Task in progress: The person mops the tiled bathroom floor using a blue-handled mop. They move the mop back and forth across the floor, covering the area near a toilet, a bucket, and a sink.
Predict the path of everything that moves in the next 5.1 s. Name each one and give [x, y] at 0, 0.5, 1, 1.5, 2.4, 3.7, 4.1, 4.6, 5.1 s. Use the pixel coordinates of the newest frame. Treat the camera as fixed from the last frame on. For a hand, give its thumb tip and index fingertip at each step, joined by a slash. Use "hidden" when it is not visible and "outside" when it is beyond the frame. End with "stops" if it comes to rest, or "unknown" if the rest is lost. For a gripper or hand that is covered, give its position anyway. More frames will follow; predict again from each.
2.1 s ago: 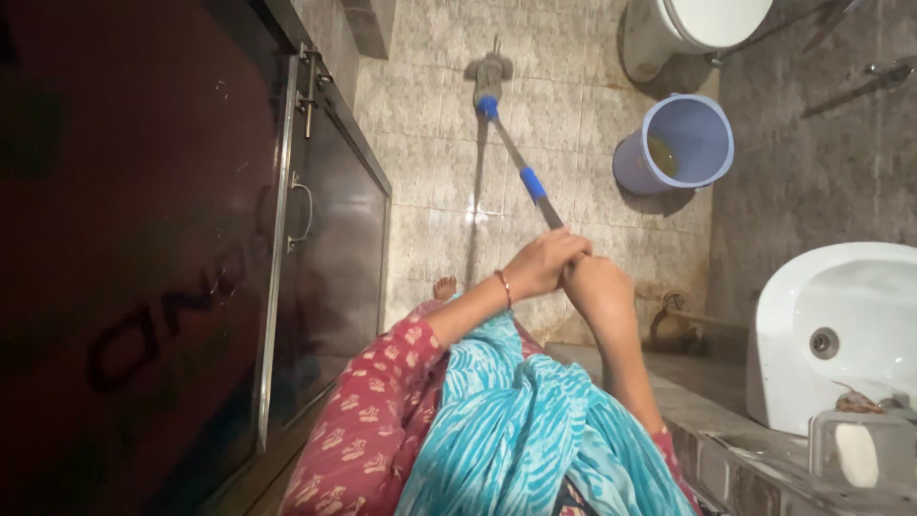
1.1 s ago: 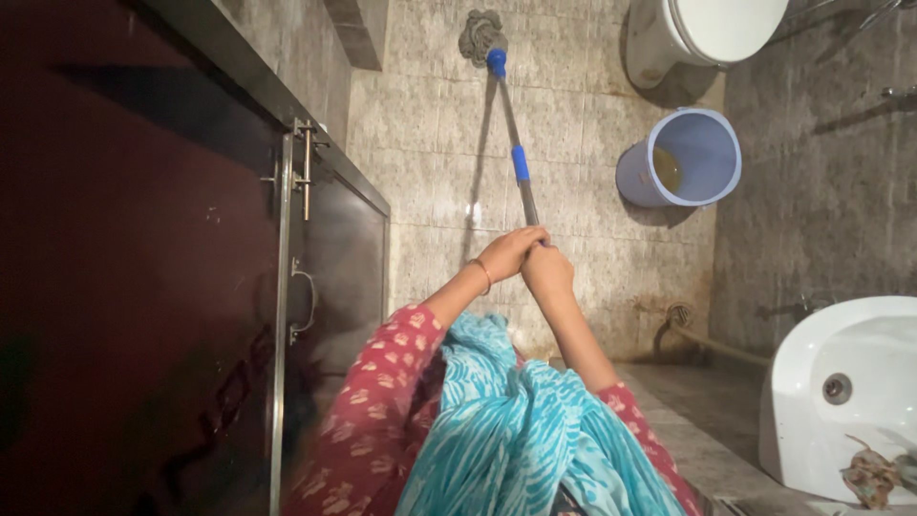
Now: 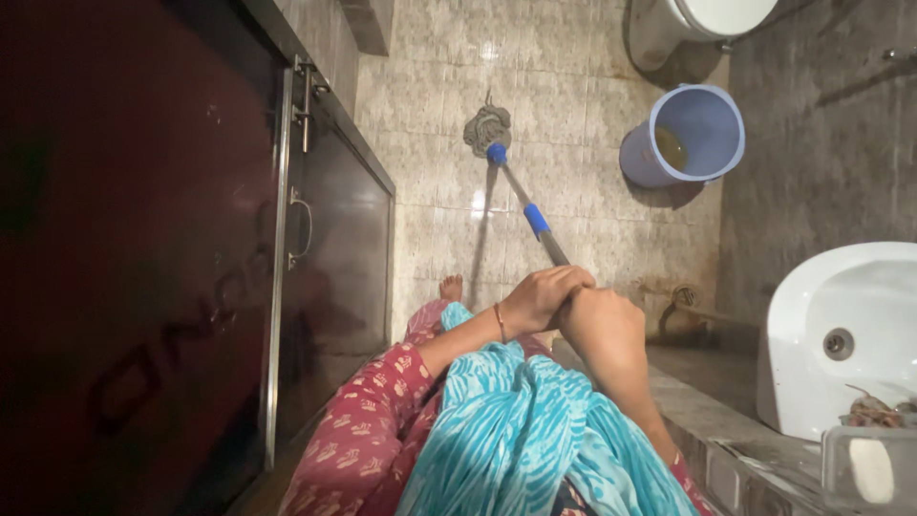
blue-handled mop with grey head: [523, 198] [519, 148] [522, 149] [541, 212] [557, 138] [573, 142] [576, 100] [583, 121] [587, 182]
left hand: [579, 303]/[588, 283] [539, 257]/[554, 239] [563, 270]/[578, 258] [577, 339]/[601, 325] [544, 256]/[562, 243] [565, 246]/[585, 231] [561, 209]/[580, 193] [563, 245]/[593, 226] [617, 303]/[655, 272]
right hand: [570, 306]/[579, 317] [538, 258]/[544, 261] [567, 265]/[569, 269] [574, 331]/[585, 334] [545, 254]/[551, 250] [564, 246]/[565, 250] [562, 208]/[563, 209] [584, 241]/[583, 237] [623, 291]/[622, 284]

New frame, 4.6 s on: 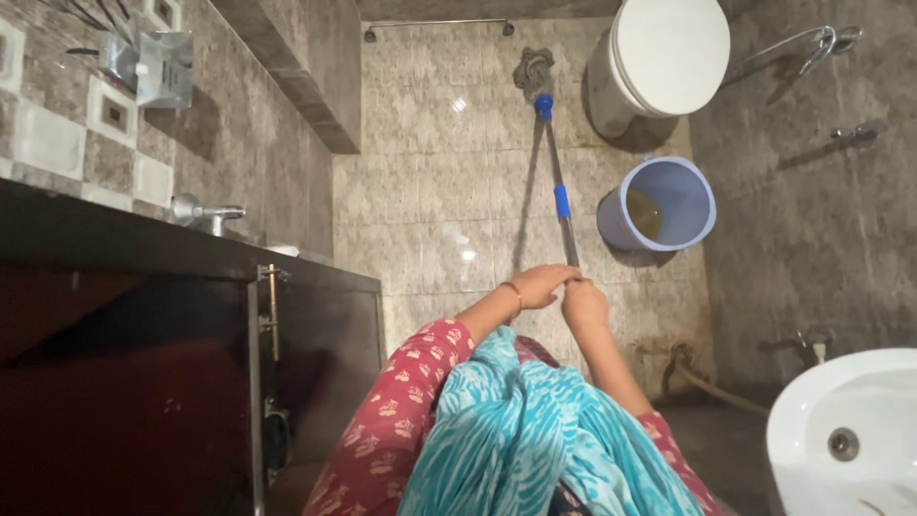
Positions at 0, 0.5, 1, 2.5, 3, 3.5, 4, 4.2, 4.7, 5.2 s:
blue-handled mop with grey head: [557, 178] [564, 241] [558, 140] [573, 204] [556, 120] [556, 167] [567, 253] [567, 240] [558, 144] [556, 161]
left hand: [555, 297]/[581, 276] [611, 355]/[643, 322] [566, 252]/[589, 230] [609, 304]/[636, 282] [555, 222]/[571, 204] [570, 278]/[590, 267] [619, 365]/[641, 344] [604, 341]/[630, 319] [557, 248]/[578, 227] [562, 276]/[586, 263]
right hand: [575, 290]/[574, 285] [615, 343]/[613, 335] [572, 252]/[574, 250] [616, 304]/[619, 296] [560, 228]/[560, 229] [582, 280]/[580, 279] [627, 361]/[622, 349] [609, 338]/[611, 333] [564, 244]/[565, 247] [577, 277]/[576, 277]

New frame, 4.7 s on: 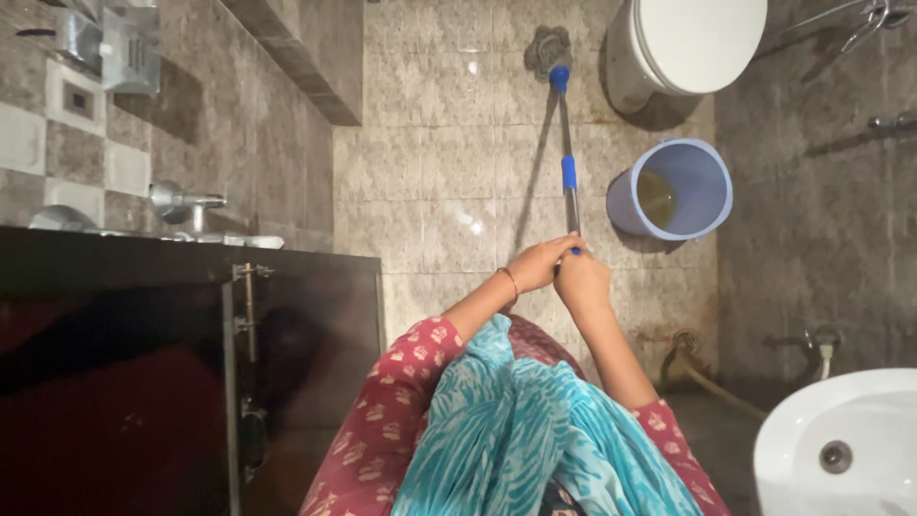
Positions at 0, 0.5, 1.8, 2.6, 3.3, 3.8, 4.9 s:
blue-handled mop with grey head: [566, 149] [563, 166] [559, 155] [535, 252] [530, 241] [499, 163] [502, 299]
left hand: [559, 267]/[583, 246] [563, 295]/[590, 283] [565, 267]/[589, 251] [585, 383]/[590, 367] [582, 368]/[602, 350] [533, 275]/[543, 264] [587, 423]/[599, 399]
right hand: [567, 262]/[568, 263] [579, 294]/[578, 293] [572, 269]/[573, 269] [589, 389]/[577, 377] [597, 374]/[584, 359] [541, 290]/[543, 291] [583, 423]/[583, 401]

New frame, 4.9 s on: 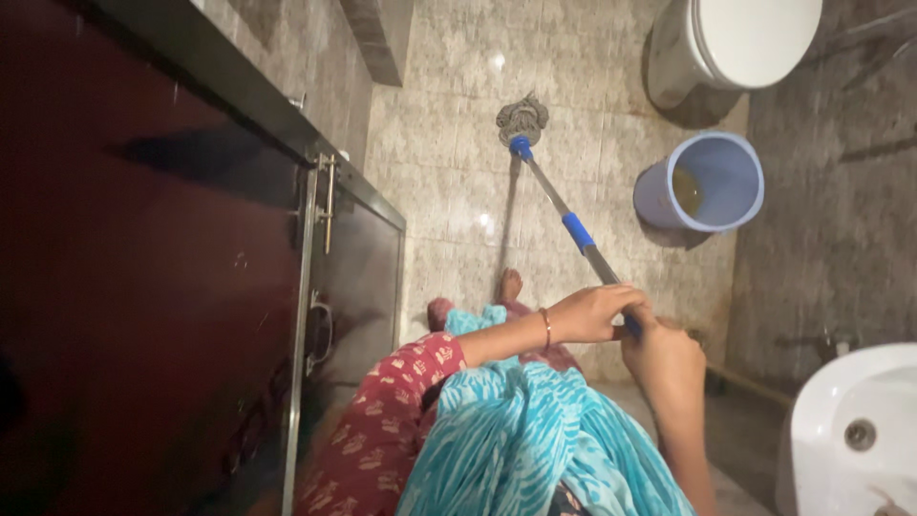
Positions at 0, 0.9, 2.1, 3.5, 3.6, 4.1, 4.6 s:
blue-handled mop with grey head: [562, 209] [558, 129] [545, 137] [541, 209] [540, 191] [515, 91] [557, 160]
left hand: [629, 334]/[645, 310] [581, 247]/[597, 233] [601, 258]/[620, 233] [621, 328]/[633, 309] [614, 304]/[627, 285] [548, 198]/[554, 192] [596, 285]/[604, 268]
right hand: [629, 329]/[629, 311] [586, 259]/[586, 255] [604, 258]/[595, 249] [618, 328]/[626, 304] [614, 310]/[622, 286] [547, 209]/[546, 198] [598, 293]/[591, 283]

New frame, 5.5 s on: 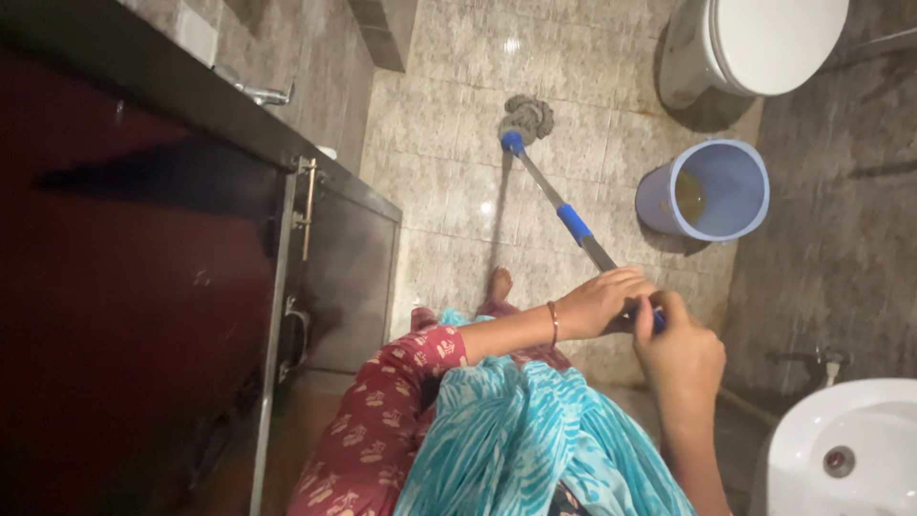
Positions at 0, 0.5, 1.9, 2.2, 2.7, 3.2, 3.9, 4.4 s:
blue-handled mop with grey head: [559, 204] [527, 100] [541, 152] [528, 93] [545, 169] [550, 276] [520, 123] [500, 161]
left hand: [640, 327]/[653, 294] [559, 202]/[568, 192] [596, 274]/[610, 265] [570, 206]/[576, 199] [583, 306]/[595, 288] [640, 420]/[657, 401] [577, 243]/[581, 232] [552, 283]/[561, 274]
right hand: [641, 302]/[653, 304] [553, 208]/[561, 201] [589, 275]/[608, 265] [567, 208]/[566, 199] [586, 306]/[582, 302] [639, 425]/[642, 411] [569, 251]/[563, 239] [549, 295]/[546, 289]

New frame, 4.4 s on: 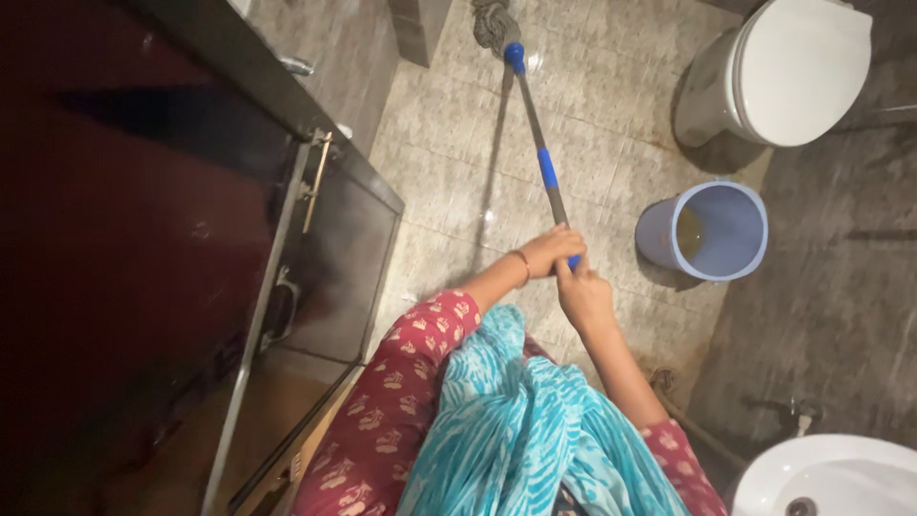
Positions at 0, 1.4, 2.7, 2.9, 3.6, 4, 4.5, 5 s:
blue-handled mop with grey head: [539, 140] [517, 85] [501, 199] [499, 164] [515, 211] [523, 263] [512, 228] [497, 198]
left hand: [569, 267]/[579, 258] [546, 202]/[552, 198] [563, 323]/[572, 317] [547, 278]/[556, 273] [569, 331]/[577, 325] [600, 398]/[610, 383] [568, 347]/[575, 342] [548, 308]/[554, 303]
right hand: [567, 275]/[565, 268] [542, 215]/[541, 207] [555, 341]/[556, 331] [548, 293]/[546, 285] [571, 350]/[564, 335] [598, 414]/[602, 398] [563, 362]/[567, 351] [543, 321]/[541, 311]

